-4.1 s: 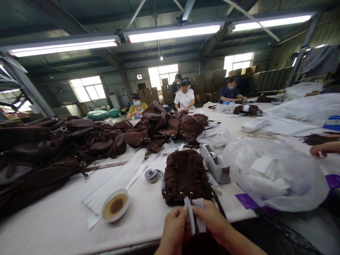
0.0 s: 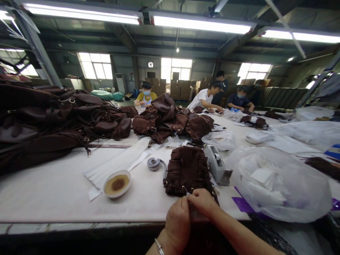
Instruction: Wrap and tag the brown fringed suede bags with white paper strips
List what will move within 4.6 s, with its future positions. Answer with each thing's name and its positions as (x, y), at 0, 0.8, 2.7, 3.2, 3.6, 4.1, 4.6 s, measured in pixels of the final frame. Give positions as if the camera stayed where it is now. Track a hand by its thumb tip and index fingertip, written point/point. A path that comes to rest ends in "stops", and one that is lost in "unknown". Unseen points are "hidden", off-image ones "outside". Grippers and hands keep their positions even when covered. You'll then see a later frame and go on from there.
short white paper wrap: (188, 197) (187, 205) hidden hidden hidden (185, 206) (186, 203)
left hand: (182, 207)/(188, 203) (189, 196)/(188, 203) unknown

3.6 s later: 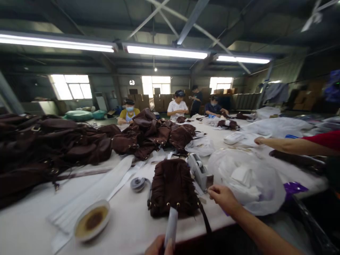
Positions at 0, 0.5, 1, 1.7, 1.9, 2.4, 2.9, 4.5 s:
brown fringed suede bag: hidden (171, 188) (171, 187) (173, 187) (173, 187) (173, 187) (175, 186) (180, 186)
short white paper wrap: hidden (174, 227) (174, 223) (174, 229) (174, 228) (175, 225) (176, 218) hidden
right hand: (207, 192)/(208, 197) (168, 238)/(174, 250) (170, 236)/(175, 248) (177, 238)/(180, 247) (175, 239)/(180, 249) (176, 238)/(184, 248) (204, 221)/(203, 217) outside

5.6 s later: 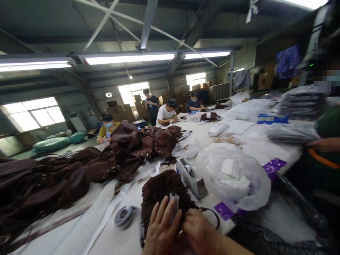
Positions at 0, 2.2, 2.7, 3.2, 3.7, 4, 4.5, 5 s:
brown fringed suede bag: (164, 197) hidden hidden hidden (160, 208) (151, 215) (153, 212) (158, 209)
long translucent white sleeve: hidden hidden hidden (169, 211) outside outside outside outside

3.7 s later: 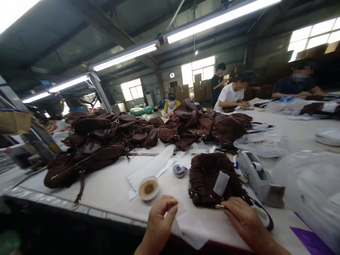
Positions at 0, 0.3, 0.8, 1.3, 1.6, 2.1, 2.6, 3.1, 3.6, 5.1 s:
long translucent white sleeve: (189, 227) (181, 223) (196, 226) (204, 228) (206, 230) (213, 228) (211, 229) (210, 229) (215, 228) outside
left hand: (176, 205)/(178, 205) (183, 214)/(182, 209) (197, 217)/(196, 224) (204, 221)/(204, 232) (207, 226)/(205, 238) (212, 223)/(215, 237) (213, 231)/(215, 239) (215, 227)/(213, 232) (219, 231)/(218, 214) outside
right hand: (224, 211)/(220, 205) (209, 213)/(205, 213) (207, 216)/(208, 223) (218, 232)/(211, 220) (227, 231)/(229, 235) (227, 230)/(230, 233) (225, 229)/(228, 234) (227, 225)/(230, 233) (228, 230)/(231, 238) outside

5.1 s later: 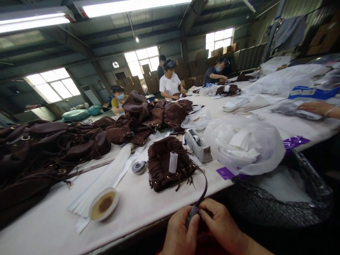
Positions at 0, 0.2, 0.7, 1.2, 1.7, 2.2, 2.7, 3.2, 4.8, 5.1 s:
long translucent white sleeve: (192, 214) (196, 215) (206, 220) (207, 233) (208, 239) (208, 239) (208, 238) (210, 237) (200, 180) (199, 186)
left hand: (197, 214)/(199, 212) (196, 207)/(201, 217) (204, 219)/(202, 215) (203, 220)/(206, 217) (202, 223)/(204, 227) (202, 224)/(205, 227) (202, 223)/(206, 226) (202, 223)/(207, 228) (201, 184)/(199, 188) (192, 178)/(195, 183)
right hand: (199, 209)/(197, 214) (204, 207)/(202, 213) (211, 214)/(211, 218) (211, 217)/(211, 220) (214, 228)/(210, 221) (212, 225)/(213, 230) (212, 228)/(213, 230) (210, 216)/(214, 223) (201, 168)/(201, 175) (196, 170)/(199, 171)

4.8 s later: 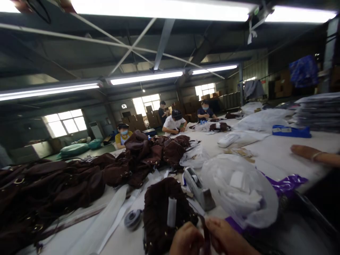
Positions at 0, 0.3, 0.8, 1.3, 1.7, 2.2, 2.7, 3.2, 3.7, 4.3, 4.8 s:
long translucent white sleeve: (205, 239) (205, 249) (204, 249) (204, 248) (201, 239) (195, 234) (194, 239) outside outside outside outside
left hand: (205, 245)/(204, 252) (195, 236)/(199, 243) (192, 221)/(197, 225) (192, 221)/(197, 224) (197, 232)/(195, 224) (204, 253)/(207, 250) outside outside outside outside outside
right hand: (203, 219)/(205, 230) (199, 223)/(203, 225) (202, 224)/(202, 227) (199, 222)/(203, 227) (198, 217)/(202, 222) (202, 215)/(203, 221) (199, 229)/(188, 228) outside outside outside outside/(177, 251)

